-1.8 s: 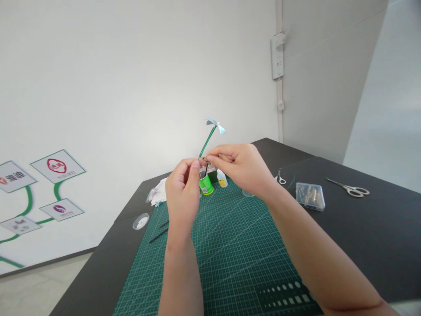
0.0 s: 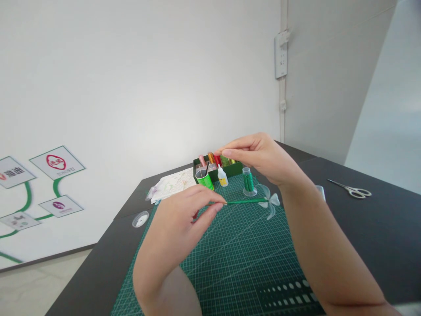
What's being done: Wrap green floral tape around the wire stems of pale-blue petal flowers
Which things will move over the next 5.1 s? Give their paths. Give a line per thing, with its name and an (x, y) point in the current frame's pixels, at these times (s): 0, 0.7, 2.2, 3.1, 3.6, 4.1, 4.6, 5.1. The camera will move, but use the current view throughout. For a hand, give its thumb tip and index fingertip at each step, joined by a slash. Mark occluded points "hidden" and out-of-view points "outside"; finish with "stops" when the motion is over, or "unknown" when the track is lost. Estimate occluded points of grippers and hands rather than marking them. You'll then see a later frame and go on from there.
pale-blue flower with green stem: (249, 201) (201, 151) (201, 142) (214, 159) (234, 187) (237, 186) (235, 169) (220, 148)
thin green wrapping thread: (220, 162) (215, 187) (197, 161) (214, 172) (215, 168) (213, 172) (217, 178) (212, 178)
left hand: (219, 203)/(225, 207) (185, 171)/(190, 166) (189, 162)/(194, 155) (197, 174)/(203, 173) (214, 191)/(217, 197) (212, 193)/(218, 196) (208, 180)/(216, 175) (203, 165)/(206, 156)
right hand: (219, 153)/(212, 155) (220, 187)/(219, 195) (207, 163)/(199, 166) (220, 164)/(216, 175) (220, 162)/(216, 168) (218, 170)/(212, 172) (221, 180)/(220, 185) (220, 180)/(216, 187)

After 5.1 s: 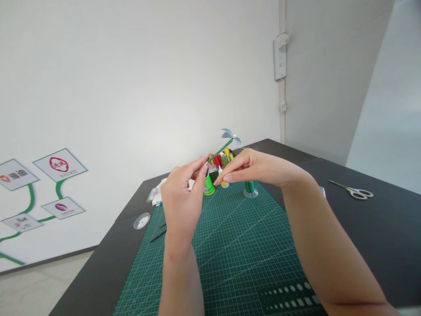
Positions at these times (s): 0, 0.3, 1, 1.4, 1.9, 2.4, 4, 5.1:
pale-blue flower with green stem: (220, 150) (211, 145) (203, 142) (215, 161) (251, 201) (237, 185) hidden (203, 146)
thin green wrapping thread: (213, 180) (221, 152) (198, 159) (211, 176) (224, 156) (214, 170) (264, 147) (195, 164)
left hand: (204, 167)/(207, 158) (200, 164)/(201, 159) (194, 162)/(194, 157) (204, 173)/(209, 170) (227, 204)/(233, 209) (209, 194)/(215, 200) unknown
right hand: (221, 182)/(217, 189) (225, 149)/(226, 159) (203, 161)/(200, 165) (213, 171)/(215, 180) (228, 146)/(221, 148) (216, 167)/(214, 171) (268, 147)/(266, 150) (208, 166)/(196, 171)

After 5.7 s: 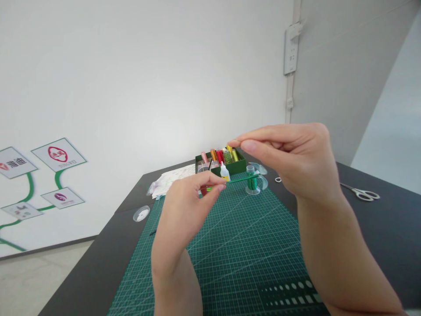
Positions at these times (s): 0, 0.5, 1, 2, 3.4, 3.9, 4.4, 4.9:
pale-blue flower with green stem: (242, 179) (258, 196) (251, 193) (228, 160) (201, 140) (215, 173) (265, 210) (231, 152)
thin green wrapping thread: (228, 153) (226, 160) (225, 153) (212, 171) (199, 160) (215, 172) (226, 158) (215, 161)
left hand: (220, 185)/(227, 189) (226, 201)/(232, 209) (220, 199)/(227, 206) (196, 182)/(201, 183) (189, 158)/(190, 154) (208, 178)/(213, 181) (232, 209)/(236, 218) (204, 175)/(207, 173)
right hand: (237, 143)/(229, 145) (226, 151)/(220, 153) (231, 144)/(223, 145) (218, 171)/(215, 174) (207, 164)/(202, 168) (216, 169)/(214, 180) (227, 149)/(221, 150) (218, 160)/(220, 166)

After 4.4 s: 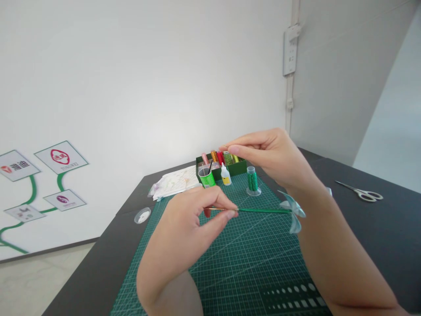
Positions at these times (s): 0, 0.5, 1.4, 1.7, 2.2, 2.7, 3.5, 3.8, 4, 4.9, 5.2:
pale-blue flower with green stem: (263, 211) (228, 154) (200, 196) (198, 195) (241, 272) (203, 171) (208, 180) (209, 179) (209, 180) (207, 181) (191, 169)
thin green wrapping thread: (223, 159) (213, 162) (272, 131) (280, 130) (261, 174) hidden hidden hidden hidden hidden hidden
left hand: (230, 210)/(234, 219) (202, 176)/(205, 174) (183, 202)/(191, 204) (185, 201)/(190, 203) (208, 232)/(218, 244) (188, 181)/(190, 182) (191, 187)/(195, 188) (191, 187)/(195, 187) (191, 188)/(195, 188) (190, 188)/(192, 189) (179, 182)/(179, 180)
right hand: (224, 150)/(219, 151) (216, 161)/(219, 168) (281, 118)/(265, 108) (302, 115)/(289, 96) (263, 132)/(252, 130) (234, 138)/(226, 148) (234, 166)/(233, 169) (229, 174)/(225, 170) (229, 174)/(228, 174) (239, 174)/(238, 181) (239, 178)/(240, 182)

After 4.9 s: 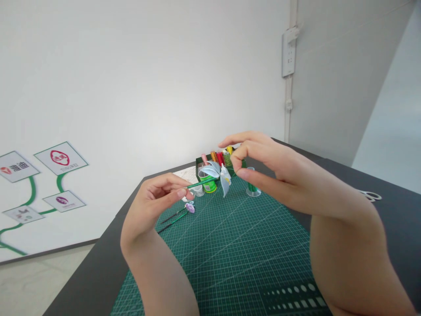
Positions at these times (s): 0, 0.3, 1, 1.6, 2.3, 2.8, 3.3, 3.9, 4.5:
pale-blue flower with green stem: (207, 182) (191, 170) (120, 137) (50, 164) outside outside (186, 148) (202, 149) (240, 208)
thin green wrapping thread: hidden hidden (227, 146) (350, 159) (343, 180) (339, 183) (224, 153) (192, 175) (236, 183)
left hand: (189, 188)/(191, 189) (179, 183)/(179, 181) (137, 161)/(131, 157) (86, 178)/(79, 181) (8, 240)/outside (40, 192)/(29, 188) (165, 179)/(170, 173) (185, 178)/(192, 170) (213, 211)/(219, 221)
right hand: (238, 174)/(237, 182) (238, 178)/(239, 182) (235, 141)/(250, 158) outside (365, 162)/(398, 184) (358, 170)/(385, 186) (246, 155)/(234, 152) (199, 178)/(191, 185) (255, 172)/(243, 177)

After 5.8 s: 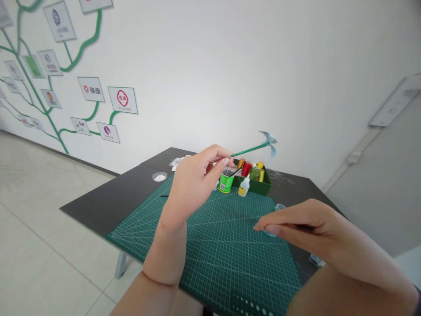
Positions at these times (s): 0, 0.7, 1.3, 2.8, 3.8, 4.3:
pale-blue flower with green stem: (251, 149) (264, 197) (293, 244) (279, 151) (271, 202) (312, 216)
thin green wrapping thread: hidden (274, 212) (276, 185) (255, 166) (283, 180) (271, 175)
left hand: (226, 160)/(233, 163) (242, 193)/(240, 198) (254, 225)/(253, 232) (252, 162)/(259, 162) (249, 195)/(249, 200) (266, 203)/(264, 208)

